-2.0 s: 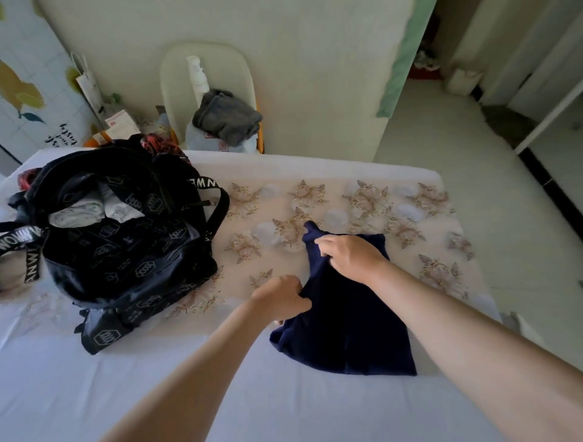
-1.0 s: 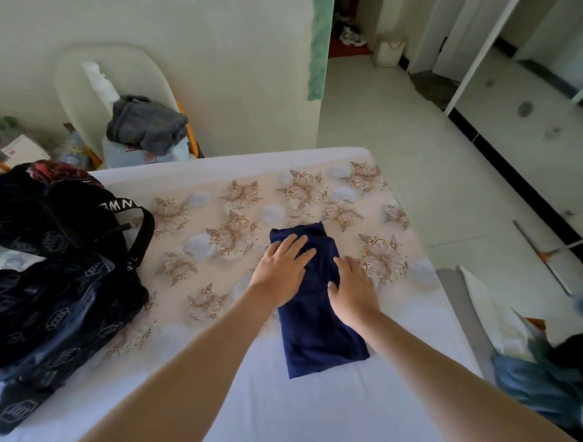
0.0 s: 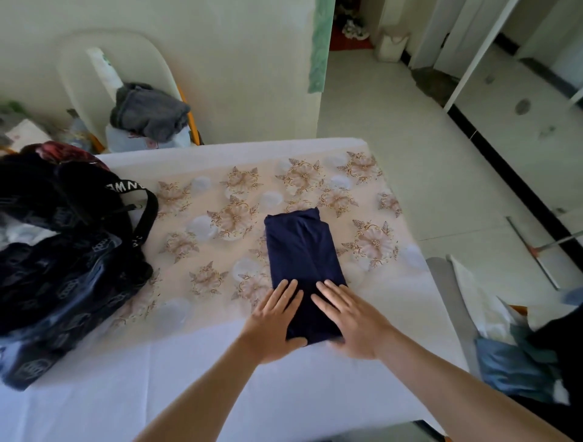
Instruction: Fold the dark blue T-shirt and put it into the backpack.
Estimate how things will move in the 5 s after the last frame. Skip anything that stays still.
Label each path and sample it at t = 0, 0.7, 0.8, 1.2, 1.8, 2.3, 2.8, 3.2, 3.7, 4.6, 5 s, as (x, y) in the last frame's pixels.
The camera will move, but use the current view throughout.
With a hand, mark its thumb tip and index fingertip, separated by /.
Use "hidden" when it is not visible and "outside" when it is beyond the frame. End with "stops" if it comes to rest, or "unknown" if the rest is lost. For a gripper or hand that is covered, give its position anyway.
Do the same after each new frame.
dark blue T-shirt: (305, 273) (310, 274) (310, 270) (306, 262) (309, 276) (303, 267) (304, 270) (306, 289) (305, 315) (181, 289) outside
left hand: (307, 337)/(301, 288) (287, 281)/(285, 272) (283, 272)/(278, 254) (309, 308)/(300, 270) (285, 276)/(285, 271) (296, 267)/(290, 242) (299, 261)/(283, 243) (298, 299)/(309, 272) (311, 332)/(303, 307) (163, 306)/(174, 268) outside
right hand: (327, 336)/(317, 293) (341, 283)/(338, 284) (339, 271)/(339, 265) (314, 304)/(312, 271) (335, 280)/(325, 269) (312, 269)/(313, 250) (318, 272)/(320, 251) (320, 297)/(304, 256) (332, 323)/(305, 280) (196, 283)/(182, 268) outside

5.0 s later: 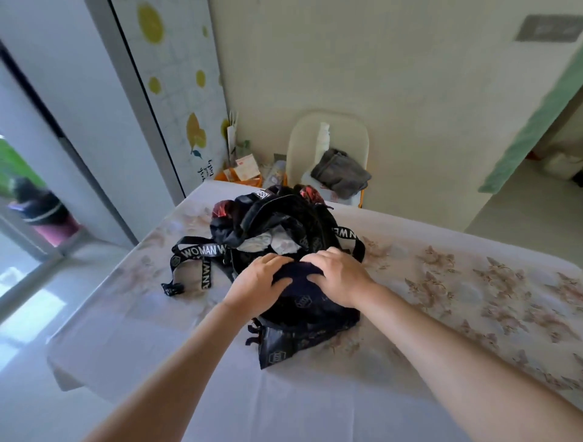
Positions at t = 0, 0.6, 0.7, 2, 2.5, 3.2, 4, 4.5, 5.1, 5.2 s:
dark blue T-shirt: (300, 281) (280, 279) (284, 287) (309, 288) (312, 246) (319, 255) hidden hidden hidden hidden
black patterned backpack: (287, 264) (287, 264) (284, 264) (286, 273) (285, 276) (281, 279) (285, 274) (282, 272) (269, 249) (269, 249)
left hand: (288, 277)/(292, 257) (264, 265)/(272, 254) (271, 247)/(283, 245) (305, 189)/(304, 193) (309, 191)/(309, 195) (315, 222)/(326, 218) (322, 190)/(325, 188) (320, 195)/(321, 193) (440, 279)/(443, 284) (487, 312)/(489, 311)
right hand: (307, 272)/(300, 260) (277, 273)/(291, 256) (279, 275)/(291, 256) (270, 241)/(292, 221) (305, 280)/(308, 244) (309, 290)/(315, 252) (309, 238)/(311, 214) (308, 237)/(314, 221) (455, 304)/(451, 298) (507, 334)/(500, 327)

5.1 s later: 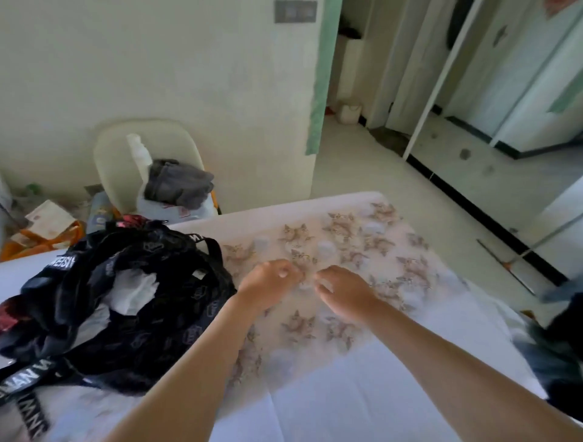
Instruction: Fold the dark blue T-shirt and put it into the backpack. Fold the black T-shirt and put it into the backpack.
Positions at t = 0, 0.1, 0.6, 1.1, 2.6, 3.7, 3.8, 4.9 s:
black Superman T-shirt: (565, 342) (565, 342) (565, 342) outside outside (425, 326) (415, 328) (356, 321)
left hand: (297, 269)/(301, 270) (339, 276)/(340, 273) (571, 299)/(566, 299) outside outside (309, 331)/(322, 311) (317, 350)/(324, 325) (308, 317)/(298, 297)
right hand: (317, 282)/(313, 275) (357, 284)/(352, 278) outside outside outside (384, 336)/(371, 325) (383, 324)/(366, 311) (352, 293)/(349, 272)

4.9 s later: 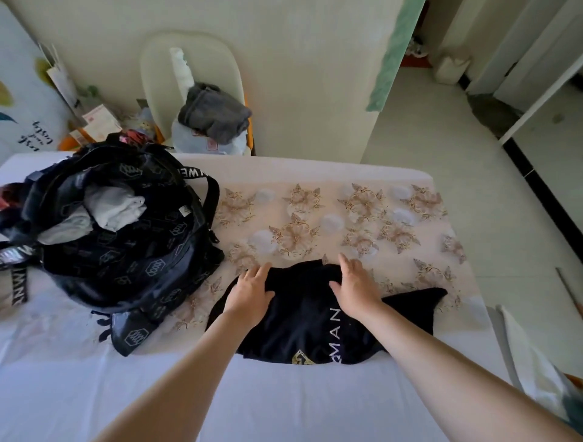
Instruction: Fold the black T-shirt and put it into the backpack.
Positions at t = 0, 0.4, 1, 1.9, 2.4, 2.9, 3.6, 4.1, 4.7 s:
black Superman T-shirt: (314, 314) (305, 315) (316, 244) (307, 211) (309, 217) (280, 283) (293, 280) (293, 276) (312, 278)
left hand: (269, 290)/(268, 265) (266, 302)/(265, 296) (280, 170)/(279, 163) (276, 228)/(287, 228) (266, 237)/(276, 249) (248, 331)/(257, 337) (336, 271)/(353, 254) (319, 269)/(348, 256) (364, 236)/(363, 238)
right hand: (332, 281)/(340, 257) (335, 323)/(329, 320) (362, 194)/(361, 189) (404, 247)/(391, 239) (305, 258)/(314, 231) (320, 348)/(311, 339) (388, 277)/(379, 272) (369, 283)/(367, 284) (367, 271)/(373, 276)

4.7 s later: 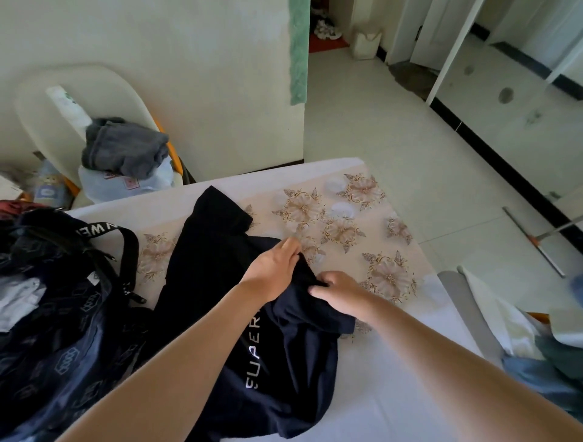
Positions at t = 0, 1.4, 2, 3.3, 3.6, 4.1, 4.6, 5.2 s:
black Superman T-shirt: (251, 319) (299, 287) (297, 310) (290, 322) (294, 316) (291, 327) (290, 322) (289, 301)
left hand: (296, 254)/(295, 257) (349, 339)/(340, 304) outside/(254, 397) (181, 388)/(173, 374) (178, 401)/(170, 380) outside/(188, 440) (184, 363)/(185, 338) (194, 254)/(193, 240)
right hand: (310, 290)/(318, 293) (442, 321)/(449, 296) (336, 390)/(319, 347) (250, 374)/(254, 357) (258, 384)/(257, 354) (272, 411)/(257, 404) (231, 352)/(220, 316) (228, 234)/(231, 226)

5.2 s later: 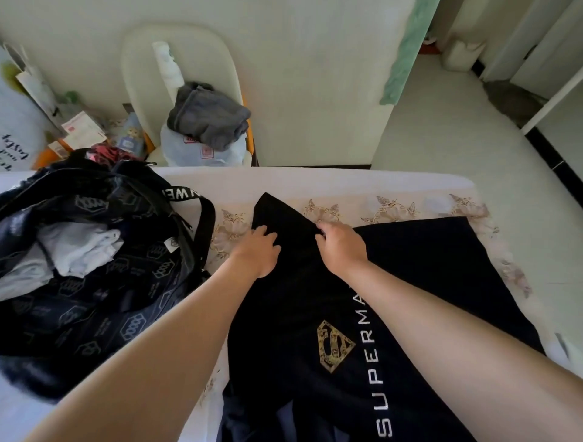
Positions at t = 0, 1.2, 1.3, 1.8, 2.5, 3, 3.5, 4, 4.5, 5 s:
black Superman T-shirt: (373, 328) (375, 329) (375, 326) (372, 317) (379, 326) (379, 323) (386, 370) (307, 345) (318, 345) (333, 376)
left hand: (273, 245)/(272, 229) (249, 245)/(267, 235) (261, 251)/(272, 235) (277, 239)/(283, 226) (445, 273)/(458, 259) (499, 332)/(544, 330) (427, 286)/(441, 280) (249, 352)/(268, 319) (315, 400)/(303, 344) (268, 393)/(307, 358)
right hand: (316, 233)/(318, 224) (310, 258)/(301, 255) (311, 249)/(305, 238) (309, 244)/(305, 226) (494, 341)/(499, 318) (542, 392)/(552, 394) (474, 379)/(482, 377) (333, 378)/(314, 364) (355, 396)/(355, 345) outside/(345, 415)

